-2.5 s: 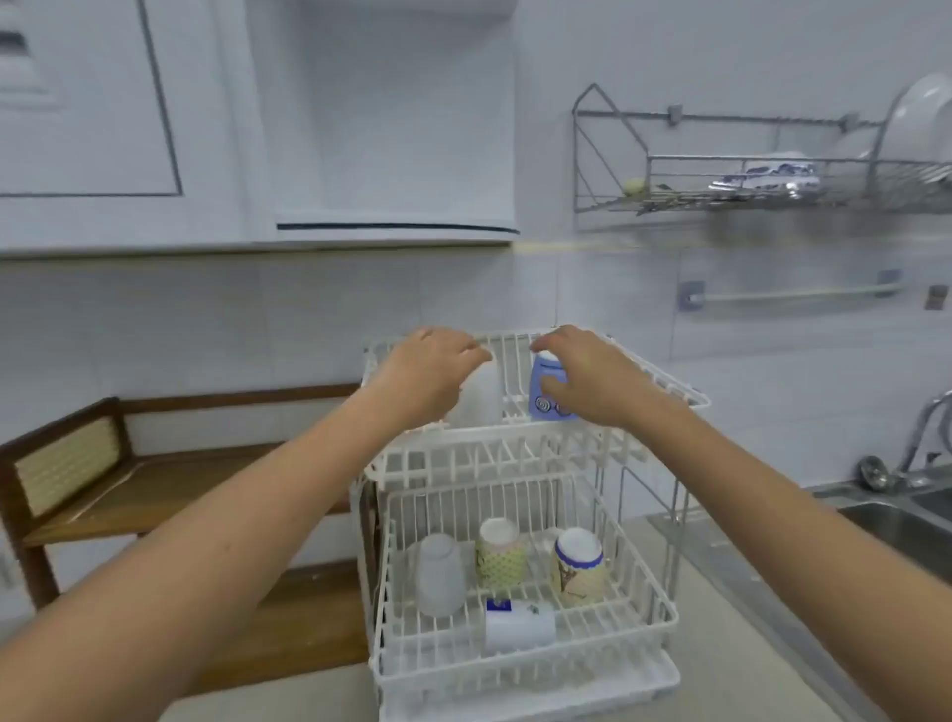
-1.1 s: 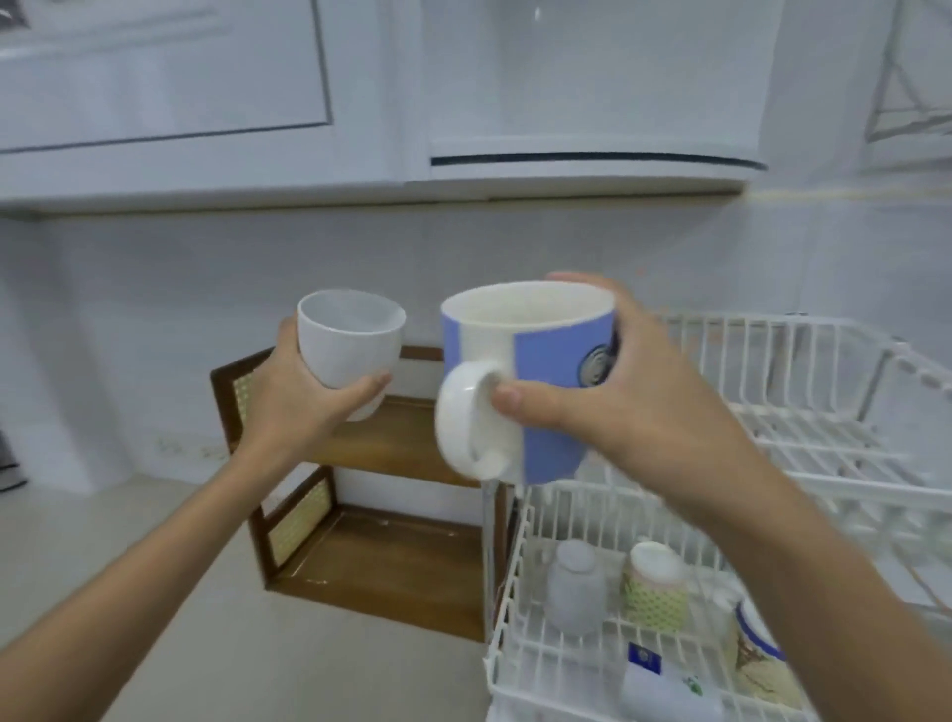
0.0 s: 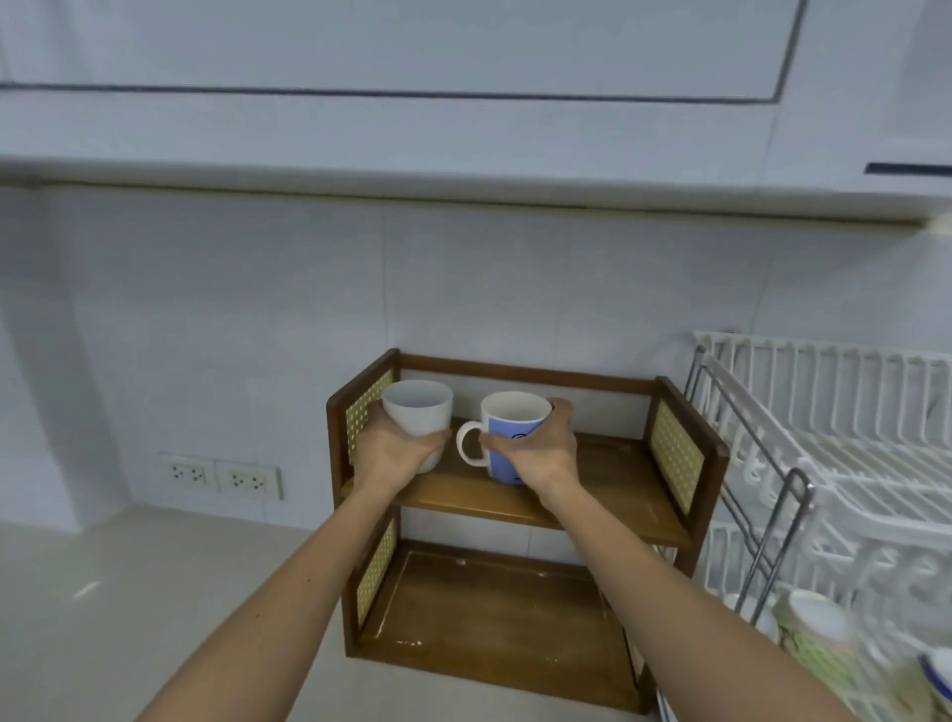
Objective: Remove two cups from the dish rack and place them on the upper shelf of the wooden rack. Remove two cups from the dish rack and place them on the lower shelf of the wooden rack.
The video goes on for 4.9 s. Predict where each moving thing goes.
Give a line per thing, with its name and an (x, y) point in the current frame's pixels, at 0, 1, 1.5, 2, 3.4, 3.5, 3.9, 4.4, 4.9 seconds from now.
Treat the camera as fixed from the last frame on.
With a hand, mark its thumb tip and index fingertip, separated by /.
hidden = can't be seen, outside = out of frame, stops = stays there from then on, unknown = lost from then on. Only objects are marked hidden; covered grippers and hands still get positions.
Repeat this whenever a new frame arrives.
small white mug with blue and red logo: hidden hidden outside outside (414, 615) (415, 601) (413, 590) (417, 584) (409, 591)
cream Eiffel Tower mug: (931, 685) (931, 685) (931, 685) outside (506, 635) (490, 615) (478, 597) (483, 595) (480, 589)
left hand: (451, 428)/(405, 404) outside outside/(849, 704) outside/(845, 695) (441, 611)/(407, 565) (439, 595)/(407, 557) (431, 589)/(402, 547) (435, 611)/(417, 557) outside
right hand: (482, 436)/(536, 405) (888, 719)/(866, 689) outside/(898, 677) outside/(912, 657) (477, 662)/(515, 591) (465, 636)/(501, 573) (455, 622)/(489, 562) (474, 642)/(509, 585) outside

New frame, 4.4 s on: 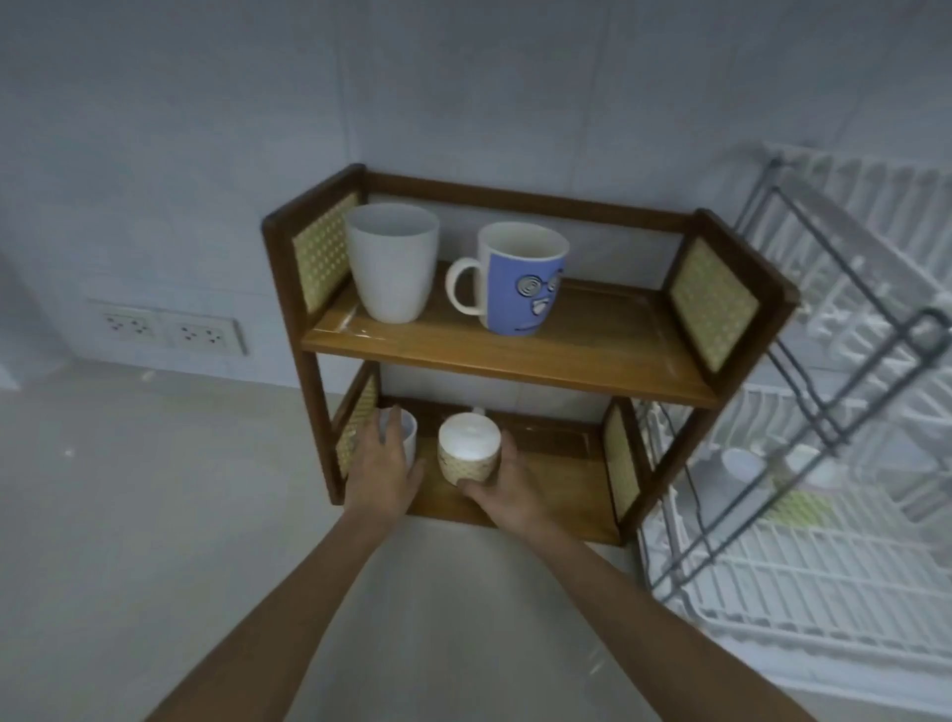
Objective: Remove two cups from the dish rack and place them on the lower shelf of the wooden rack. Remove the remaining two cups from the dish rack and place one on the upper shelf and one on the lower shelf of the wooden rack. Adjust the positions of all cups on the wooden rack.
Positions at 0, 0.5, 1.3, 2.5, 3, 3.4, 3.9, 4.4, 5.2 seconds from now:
small white Jotun mug: (724, 488) (724, 488) (722, 483) (730, 684) (512, 513) (511, 489) (547, 460) (562, 459) (567, 461)
green patterned anchor mug: (802, 488) (802, 488) (781, 490) outside (635, 370) (617, 294) stops
left hand: (419, 465)/(397, 413) (707, 652)/(750, 643) (721, 499)/(753, 467) outside/(711, 641) (567, 567)/(497, 482) (553, 540)/(493, 456) (582, 505)/(524, 442) (590, 498)/(536, 443) (522, 355)/(539, 342)
right hand: (461, 492)/(496, 439) (765, 614)/(761, 597) (804, 490)/(767, 453) outside (572, 388)/(663, 319) (567, 296)/(657, 270) (553, 632)/(581, 575) (541, 672)/(576, 617) (530, 440)/(529, 400)

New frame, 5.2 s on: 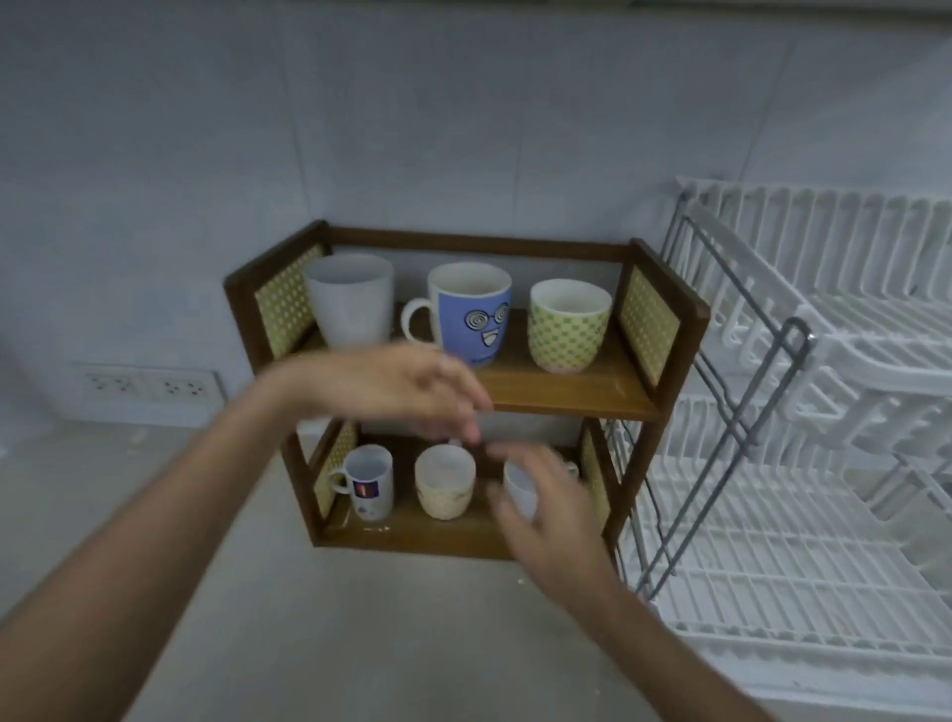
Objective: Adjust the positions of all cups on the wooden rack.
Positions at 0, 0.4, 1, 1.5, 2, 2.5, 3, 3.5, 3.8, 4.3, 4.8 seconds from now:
large white Jotun cup: (351, 301) (354, 311) (365, 315) (353, 315) (353, 319) (349, 306) stops
green patterned anchor mug: (568, 325) (568, 325) (568, 325) (568, 325) (568, 325) (585, 329) stops
left hand: (466, 388)/(485, 374) (377, 303)/(384, 248) (395, 282)/(380, 254) (382, 288)/(368, 247) (428, 277)/(397, 226) (504, 301)/(473, 256) (501, 303)/(477, 256) (460, 410)/(469, 395) (380, 469)/(390, 435) (383, 485)/(380, 453) (384, 484)/(388, 442)
right hand: (484, 466)/(481, 429) (443, 312)/(441, 276) (452, 318)/(447, 258) (449, 326)/(448, 256) (508, 334)/(499, 252) (550, 314)/(528, 282) (572, 334)/(551, 285) (525, 414)/(521, 402) (453, 482)/(466, 456) (435, 501)/(426, 453) (446, 497)/(433, 446)

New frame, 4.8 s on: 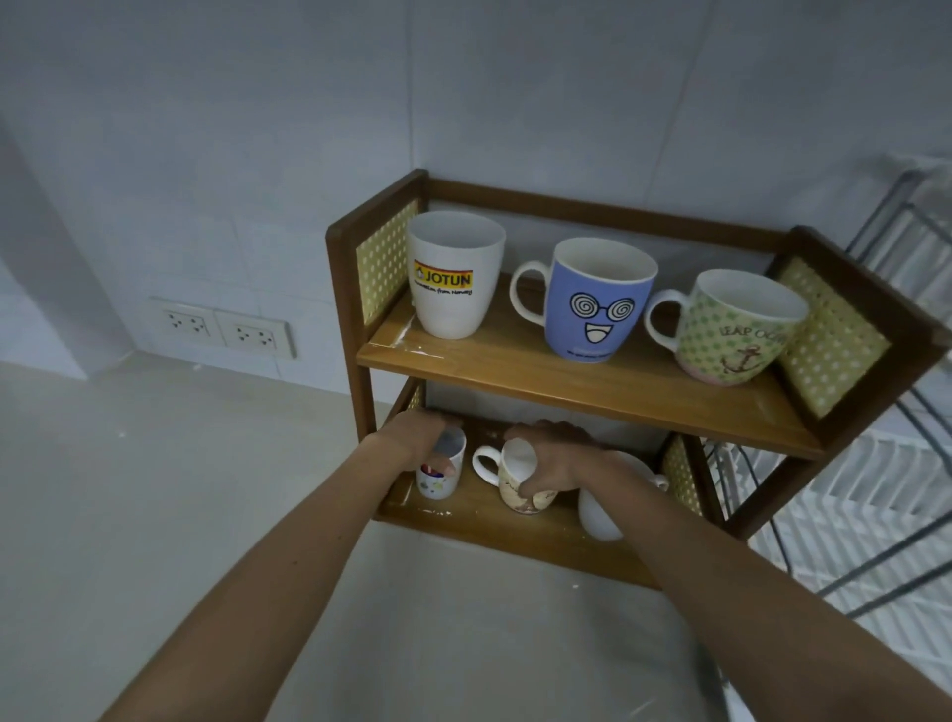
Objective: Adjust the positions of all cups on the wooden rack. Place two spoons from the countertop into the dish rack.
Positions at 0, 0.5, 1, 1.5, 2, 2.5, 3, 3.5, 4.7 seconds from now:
small white Jotun mug: (613, 499) (616, 499) (638, 515) (630, 503) (625, 501) stops
metal spoon: hidden hidden hidden hidden hidden hidden outside outside (796, 603)
metal spoon: hidden hidden outside outside outside outside outside outside (798, 585)
left hand: (453, 468)/(458, 423) (530, 474)/(521, 417) (545, 490)/(530, 435) (542, 489)/(533, 431) (541, 487)/(539, 429) outside outside outside (796, 610)/(802, 602)
right hand: (518, 493)/(505, 434) (578, 469)/(605, 453) (603, 505)/(624, 468) (625, 519)/(598, 467) (609, 517)/(592, 443) outside/(674, 698) outside outside (851, 621)/(856, 622)

